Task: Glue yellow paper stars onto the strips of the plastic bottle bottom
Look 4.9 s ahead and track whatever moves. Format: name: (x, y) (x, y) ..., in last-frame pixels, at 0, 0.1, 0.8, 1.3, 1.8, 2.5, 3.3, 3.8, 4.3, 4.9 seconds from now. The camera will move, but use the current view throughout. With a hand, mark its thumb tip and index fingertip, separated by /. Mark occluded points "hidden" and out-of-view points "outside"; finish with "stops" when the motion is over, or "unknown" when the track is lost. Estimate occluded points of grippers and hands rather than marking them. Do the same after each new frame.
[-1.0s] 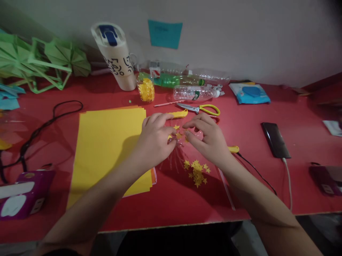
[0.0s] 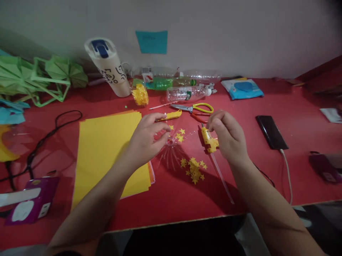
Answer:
yellow paper star: hidden hidden hidden hidden hidden hidden hidden (190, 162) (194, 176) (173, 155)
left hand: (166, 131)/(169, 132) (168, 133)/(171, 134) (163, 130)/(170, 132) (152, 134)/(155, 135) (157, 143)/(161, 143) (168, 145)/(168, 149) (174, 165)/(178, 164) (181, 166)/(184, 169) (195, 180)/(194, 182) (172, 159)/(171, 164)
right hand: (210, 119)/(212, 130) (219, 114)/(218, 129) (205, 118)/(206, 115) (206, 126)/(209, 137) (192, 150)/(190, 147) (193, 144)/(186, 145) (198, 165)/(197, 168) (194, 163)/(196, 168) (193, 181)/(199, 175) (218, 145)/(212, 138)

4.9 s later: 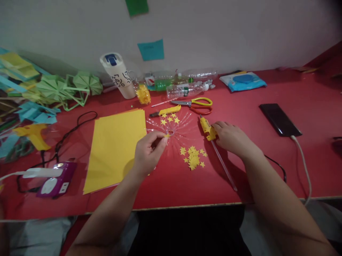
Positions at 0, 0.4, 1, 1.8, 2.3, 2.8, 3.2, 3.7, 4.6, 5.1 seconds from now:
yellow hot glue gun: (209, 130) (225, 116) (205, 145) (204, 145) (204, 146) (202, 148) (219, 131) (208, 132) (197, 126) (197, 126)
yellow paper star: (167, 135) (164, 133) (169, 136) (169, 135) (169, 136) (169, 135) (168, 135) (176, 139) (182, 126) (173, 124)
left hand: (166, 138)/(166, 144) (163, 136)/(165, 139) (168, 139)/(169, 145) (167, 139)/(169, 145) (167, 139)/(169, 145) (166, 138)/(169, 145) (166, 138)/(169, 143) (175, 143)/(176, 148) (166, 129)/(168, 130) (171, 125)/(170, 124)
right hand: (219, 135)/(212, 129) (215, 127)/(216, 120) (198, 155)/(193, 151) (194, 155)/(196, 154) (193, 155)/(204, 157) (192, 156)/(203, 158) (208, 138)/(209, 136) (217, 135)/(208, 130) (185, 125)/(185, 132) (177, 121)/(176, 126)

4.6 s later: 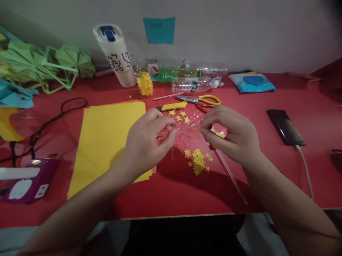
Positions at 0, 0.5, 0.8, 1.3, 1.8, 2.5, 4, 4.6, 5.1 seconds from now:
yellow paper star: (197, 129) (184, 124) (183, 127) (183, 131) (183, 132) (183, 130) (179, 126) stops
left hand: (176, 131)/(178, 131) (179, 125)/(178, 123) (177, 125)/(179, 125) (178, 126)/(180, 126) (181, 127)/(183, 128) (181, 128)/(184, 128) (178, 127)/(180, 125) stops
right hand: (202, 129)/(202, 137) (190, 122)/(188, 128) (187, 125)/(186, 131) (185, 127)/(186, 133) (186, 131)/(188, 139) (187, 128)/(186, 136) (188, 125)/(185, 126) (188, 127)/(178, 127) (194, 124)/(181, 125)

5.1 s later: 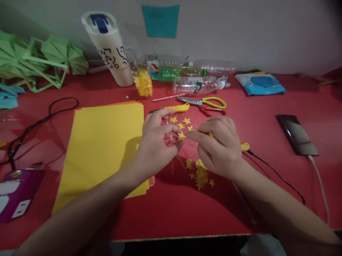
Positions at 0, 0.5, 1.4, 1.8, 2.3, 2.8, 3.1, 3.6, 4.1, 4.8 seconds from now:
clear plastic bottle piece cut into strips: (175, 138) (175, 139) (175, 139) (175, 139) (175, 139) (175, 141) (174, 141) (177, 136) (187, 138) (170, 136)
yellow paper star: (182, 135) (182, 132) (182, 132) (182, 132) (182, 132) (181, 131) (180, 131) (192, 122) (218, 127) hidden
left hand: (178, 137)/(180, 135) (170, 137)/(181, 131) (169, 120)/(166, 130) (142, 119)/(144, 117) (132, 135)/(129, 132) (153, 141)/(155, 137) (154, 142)/(157, 137) (160, 140)/(163, 136) (179, 144)/(182, 133) (179, 144)/(173, 131)
right hand: (200, 136)/(184, 137) (214, 131)/(196, 131) (209, 125)/(200, 126) (217, 122)/(209, 123) (207, 126)/(204, 121) (194, 134)/(190, 131) (192, 137)/(190, 133) (199, 128)/(201, 123) (219, 134)/(216, 122) (246, 120)/(239, 124)

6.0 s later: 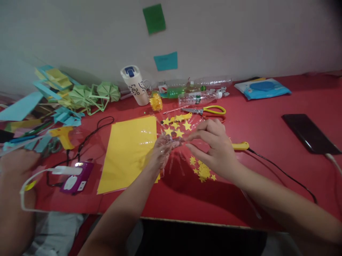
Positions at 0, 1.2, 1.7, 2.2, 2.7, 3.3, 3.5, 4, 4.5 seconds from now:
yellow paper star: (179, 133) (177, 126) (181, 130) (180, 133) (179, 136) (175, 134) (176, 135) (169, 130) (171, 131)
left hand: (180, 142)/(172, 136) (183, 145)/(179, 136) (184, 148)/(179, 141) (185, 149)/(179, 137) (183, 148)/(178, 141) (182, 145)/(175, 140) (183, 146)/(175, 140) (182, 145)/(175, 135) (179, 145)/(174, 135)
right hand: (187, 140)/(185, 142) (187, 142)/(187, 141) (193, 141)/(185, 140) (191, 145)/(187, 151) (189, 148)/(184, 146) (189, 146)/(190, 144) (191, 144)/(188, 144) (186, 143)/(184, 147) (187, 143)/(183, 148)

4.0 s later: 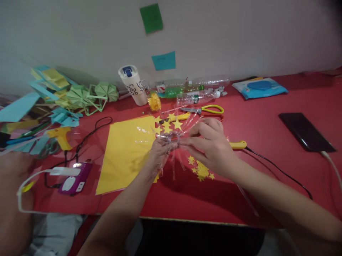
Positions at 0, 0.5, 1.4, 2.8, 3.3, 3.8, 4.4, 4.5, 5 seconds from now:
clear plastic bottle piece cut into strips: (172, 139) (169, 138) (172, 139) (170, 137) (170, 140) (172, 140) (175, 144) stops
yellow paper star: (167, 129) (169, 131) (172, 133) (171, 125) (176, 132) (170, 132) (178, 140) (177, 141) (179, 133)
left hand: (180, 144)/(173, 135) (177, 144)/(172, 135) (179, 146)/(173, 137) (178, 142)/(172, 134) (178, 144)/(171, 137) (179, 147)/(171, 138) (177, 149)/(176, 145) (177, 148)/(176, 144) (177, 146)/(178, 141)
right hand: (184, 142)/(182, 146) (184, 142)/(181, 148) (184, 143)/(185, 146) (203, 129)/(199, 131) (202, 128)/(199, 133) (213, 120)/(208, 125) (196, 133)/(195, 137) (195, 135)/(195, 139) (197, 137)/(194, 142)

